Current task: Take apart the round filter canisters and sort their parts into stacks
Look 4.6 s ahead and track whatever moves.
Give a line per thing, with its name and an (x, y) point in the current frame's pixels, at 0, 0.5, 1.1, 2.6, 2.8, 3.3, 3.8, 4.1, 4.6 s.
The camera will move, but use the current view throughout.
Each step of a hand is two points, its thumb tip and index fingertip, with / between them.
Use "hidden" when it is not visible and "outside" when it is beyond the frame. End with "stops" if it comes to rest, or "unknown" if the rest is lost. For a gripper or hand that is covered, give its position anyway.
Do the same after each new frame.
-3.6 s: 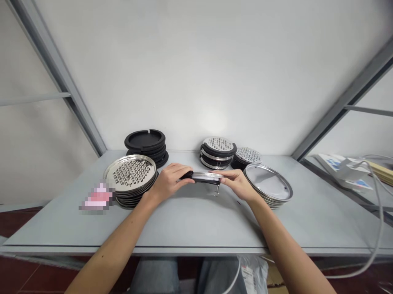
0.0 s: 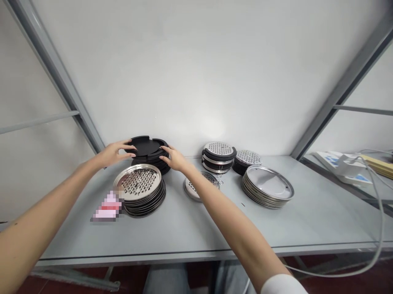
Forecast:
left hand: (137, 155)/(137, 150) (134, 157)/(136, 152) (140, 158)/(141, 153) (203, 205)/(196, 176) (202, 206)/(197, 176) (202, 205)/(199, 179) (202, 198)/(199, 178) (202, 197)/(198, 178) (202, 200)/(198, 178)
right hand: (160, 157)/(161, 146) (160, 157)/(161, 146) (161, 156)/(160, 149) (207, 185)/(204, 175) (206, 188)/(203, 178) (206, 205)/(201, 181) (205, 197)/(202, 179) (205, 196)/(200, 181) (204, 198)/(202, 189)

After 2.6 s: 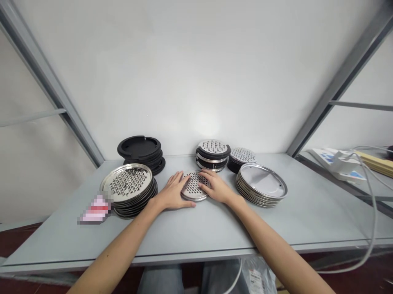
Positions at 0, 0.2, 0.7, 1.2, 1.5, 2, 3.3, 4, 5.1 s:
silver perforated lid: (196, 185) (196, 185) (195, 186) (195, 182) (195, 181) (195, 183) (195, 183) (192, 185) (194, 170)
left hand: (195, 205)/(190, 175) (194, 205)/(190, 175) (194, 205)/(192, 178) (194, 198)/(192, 177) (194, 196)/(191, 177) (194, 200)/(191, 177) (193, 201)/(189, 174) (193, 205)/(188, 177) (186, 180)/(180, 163)
right hand: (200, 184)/(198, 174) (199, 187)/(196, 176) (198, 204)/(194, 180) (197, 197)/(195, 178) (197, 196)/(193, 180) (196, 198)/(194, 188) (198, 199)/(195, 179) (200, 202)/(194, 183) (213, 172)/(209, 166)

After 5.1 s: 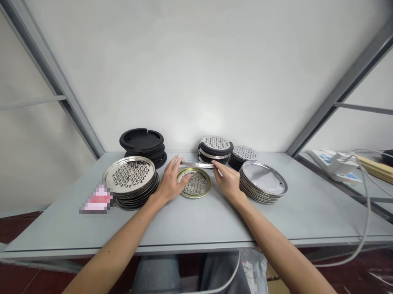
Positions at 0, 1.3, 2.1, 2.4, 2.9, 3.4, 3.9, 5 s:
silver perforated lid: (196, 165) (195, 173) (162, 169) (126, 174) (130, 173) stops
left hand: (189, 175)/(184, 158) (196, 195)/(187, 158) (167, 193)/(156, 153) (128, 185)/(116, 158) (132, 186)/(121, 163) (125, 150)/(127, 141) (131, 149)/(135, 145) (130, 147)/(136, 144)
right hand: (215, 168)/(211, 162) (206, 175)/(207, 157) (213, 166)/(206, 163) (210, 168)/(205, 165) (207, 172)/(204, 169) (208, 174)/(204, 171) (161, 152)/(157, 141) (155, 151)/(154, 144)

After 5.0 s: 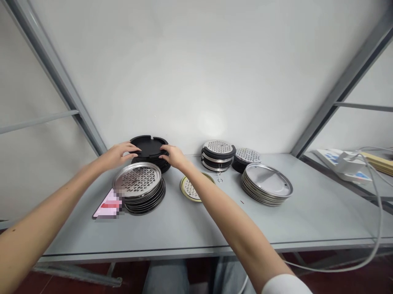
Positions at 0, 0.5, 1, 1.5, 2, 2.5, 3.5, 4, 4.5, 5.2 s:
gold-rimmed metal tray: (195, 189) (195, 189) (195, 189) (195, 189) (195, 189) (200, 187) (200, 187) (202, 188) (203, 191) (206, 194)
perforated metal mesh disc: (193, 190) (193, 190) (193, 190) (193, 190) (193, 190) (199, 186) (200, 188) (202, 188) (203, 192) (207, 195)
left hand: (137, 154)/(142, 151) (140, 154)/(144, 151) (135, 143)/(134, 142) (140, 143)/(138, 145) (143, 142)/(134, 141) (199, 188)/(196, 171) (201, 205)/(193, 174) (201, 205)/(193, 173) (200, 208)/(195, 175) (198, 202)/(198, 177)
right hand: (160, 157)/(158, 150) (159, 156)/(156, 150) (160, 151)/(164, 143) (157, 158)/(165, 143) (158, 159)/(163, 143) (205, 169)/(201, 169) (218, 176)/(214, 176) (210, 172)/(206, 172) (208, 174)/(206, 175) (208, 177)/(207, 178)

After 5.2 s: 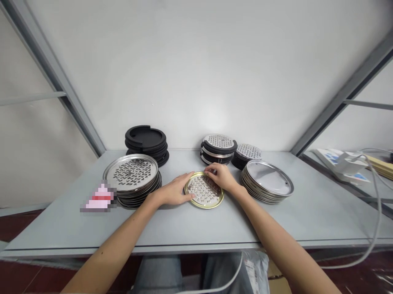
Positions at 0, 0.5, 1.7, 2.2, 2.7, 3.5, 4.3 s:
left hand: (195, 198)/(196, 172) (198, 205)/(197, 172) stops

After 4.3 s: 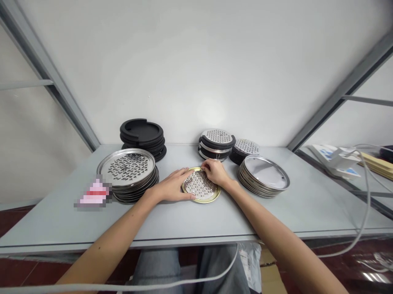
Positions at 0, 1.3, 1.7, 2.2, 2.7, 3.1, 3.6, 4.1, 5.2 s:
perforated metal mesh disc: (201, 185) (198, 180) (197, 180) (197, 180) (201, 183) (200, 182) (200, 185) (199, 182) (202, 177)
left hand: (195, 199)/(194, 170) (197, 199)/(188, 169) (193, 200)/(186, 169) (193, 200)/(186, 165) (196, 200)/(189, 163) (195, 200)/(191, 165) (195, 202)/(194, 167) (194, 200)/(190, 166) (194, 197)/(190, 165)
right hand: (204, 167)/(202, 169) (207, 163)/(205, 164) (207, 165)/(206, 166) (219, 170)/(216, 172) (208, 170)/(204, 170) (205, 176)/(203, 178) (204, 179)/(203, 181) (205, 175)/(204, 178) (208, 162)/(206, 161)

